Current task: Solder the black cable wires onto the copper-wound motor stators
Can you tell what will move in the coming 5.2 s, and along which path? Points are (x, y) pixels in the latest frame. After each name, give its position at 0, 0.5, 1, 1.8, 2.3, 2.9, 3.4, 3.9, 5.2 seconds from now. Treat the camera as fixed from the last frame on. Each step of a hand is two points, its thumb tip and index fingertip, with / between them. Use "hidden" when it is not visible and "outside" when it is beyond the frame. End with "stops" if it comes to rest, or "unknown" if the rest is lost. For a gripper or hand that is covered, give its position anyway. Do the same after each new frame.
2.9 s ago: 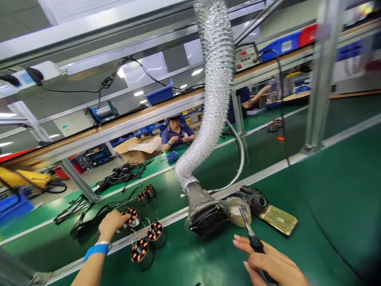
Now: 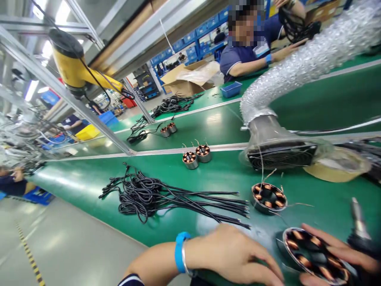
soldering iron: hidden hidden hidden outside outside outside (324, 283) (355, 279) hidden
black cable: hidden (175, 185) (200, 202) (278, 235) (318, 256) (293, 242) (284, 237) (276, 234) (268, 211)
thin silver solder wire: hidden (166, 164) (194, 174) (250, 161) (261, 157) (248, 161) (243, 159) (223, 159) (226, 155)
left hand: (282, 279)/(279, 275) (161, 179)/(163, 181) (187, 200)/(186, 206) (277, 243)/(265, 252) (318, 258)/(311, 273) (292, 231)/(284, 241) (278, 243)/(282, 254) (278, 231)/(269, 238) (272, 208)/(263, 214)

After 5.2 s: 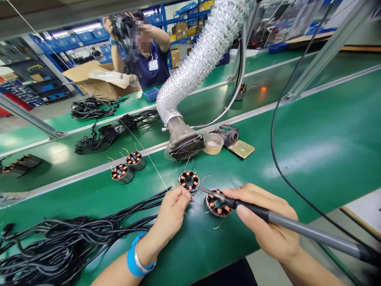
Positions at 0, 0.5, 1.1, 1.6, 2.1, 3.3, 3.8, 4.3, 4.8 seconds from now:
soldering iron: (274, 217) (266, 210) (225, 215) (266, 212) (262, 212) (256, 232) (265, 233) (265, 232) (231, 213)
black cable: (189, 199) (190, 199) (190, 198) (191, 199) (192, 199) (193, 198) (193, 200) (192, 200) (196, 203)
left hand: (191, 194)/(187, 202) (191, 194)/(189, 202) (192, 193)/(188, 203) (193, 194)/(193, 201) (193, 193)/(193, 201) (192, 194)/(194, 201) (192, 193)/(193, 201) (193, 194)/(193, 203) (196, 197)/(193, 208)
right hand: (238, 207)/(226, 195) (232, 199)/(225, 195) (202, 200)/(192, 183) (234, 200)/(228, 198) (229, 202)/(222, 198) (228, 216)/(217, 209) (234, 217)/(223, 209) (235, 217)/(223, 207) (208, 198)/(200, 195)

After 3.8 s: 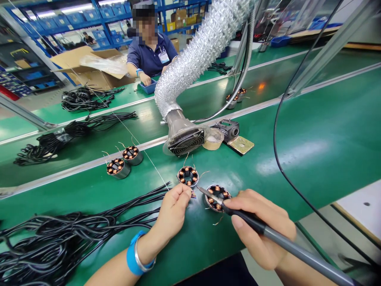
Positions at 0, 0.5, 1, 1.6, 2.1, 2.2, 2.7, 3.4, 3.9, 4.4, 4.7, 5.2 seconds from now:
soldering iron: (269, 232) (269, 231) (232, 210) (230, 216) (227, 213) (228, 215) (288, 230) (286, 231) (284, 254) (292, 254) (293, 250) (230, 224)
black cable: (191, 195) (191, 196) (195, 200) (196, 199) (195, 201) (195, 201) (195, 202) (196, 202) (196, 203) stops
thin silver solder wire: (151, 160) (152, 160) (153, 160) (149, 163) (146, 162) (146, 162) (145, 164) (145, 165) (145, 165) (145, 164) (145, 164) (148, 162)
left hand: (191, 189)/(192, 197) (192, 190)/(191, 198) (195, 193)/(191, 204) (197, 194)/(191, 204) (197, 193)/(191, 204) (196, 193)/(190, 205) (195, 196)/(192, 207) (195, 196)/(193, 207) (194, 196)/(193, 208) (194, 197)/(192, 208) (195, 197)/(193, 208) (197, 200)/(194, 217)
right hand: (236, 214)/(226, 206) (237, 214)/(226, 205) (208, 194)/(200, 192) (211, 202)/(203, 199) (208, 198)/(201, 198) (210, 199)/(203, 198) (249, 218)/(237, 205) (249, 217)/(238, 209) (248, 233)/(233, 224) (255, 236)/(241, 225) (255, 231)/(242, 217) (209, 207)/(198, 206)

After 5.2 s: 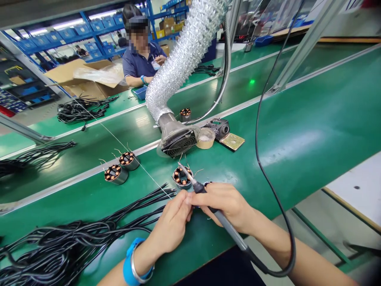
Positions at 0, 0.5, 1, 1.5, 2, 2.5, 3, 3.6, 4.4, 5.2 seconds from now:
soldering iron: (220, 216) (228, 223) (242, 224) (229, 217) (234, 221) (232, 215) (290, 243) (287, 238) (292, 265) (293, 231)
thin silver solder wire: (142, 165) (145, 165) (136, 153) stops
left hand: (191, 197)/(190, 214) (194, 198)/(191, 213) (199, 199)/(192, 211) unknown
right hand: (201, 203)/(191, 202) (209, 207)/(199, 207) (213, 213)/(208, 204) (209, 202)/(206, 200) (212, 209)/(209, 201) (206, 208)/(207, 195) (249, 223)/(236, 205) (247, 224)/(237, 217) (250, 241)/(236, 232) (252, 211)/(242, 203)

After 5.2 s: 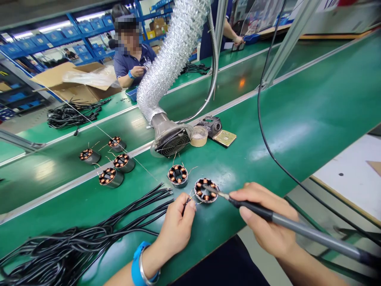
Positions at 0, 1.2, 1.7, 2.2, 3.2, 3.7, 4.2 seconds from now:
soldering iron: (277, 218) (225, 205) (225, 201) (228, 210) (215, 179) (222, 174) (216, 178)
copper-wound motor stator: (207, 191) (207, 191) (208, 193) (209, 204) (217, 214) stops
copper-wound motor stator: (178, 176) (178, 176) (178, 176) (178, 176) (190, 179) (202, 177) (198, 179)
black cable: (188, 201) (182, 203) (184, 200) (189, 215) (171, 247) stops
left hand: (193, 199)/(192, 212) (198, 201)/(196, 206) (192, 197)/(188, 206) (199, 208)/(195, 222) (197, 194)/(197, 181) (183, 170)/(186, 172) (187, 172)/(181, 182)
right hand: (241, 203)/(231, 196) (206, 199)/(203, 196) (209, 203)/(208, 191) (210, 216)/(211, 200) (199, 191)/(201, 169) (212, 185)/(205, 165) (203, 188)/(201, 169)

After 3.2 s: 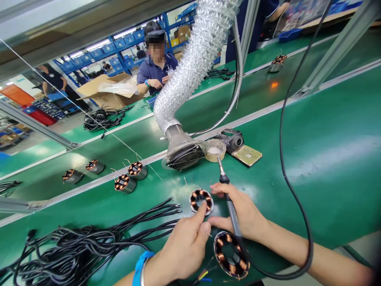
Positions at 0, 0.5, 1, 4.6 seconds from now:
soldering iron: (231, 208) (239, 203) (232, 207) (237, 209)
copper-wound motor stator: (201, 202) (215, 201) (210, 202) (210, 206)
left hand: (207, 223)/(209, 206) (194, 189)/(198, 191) (197, 194)/(190, 204) (125, 226)/(130, 230)
right hand: (210, 218)/(214, 193) (226, 213)/(220, 190) (216, 215)/(214, 192) (216, 216)/(216, 199)

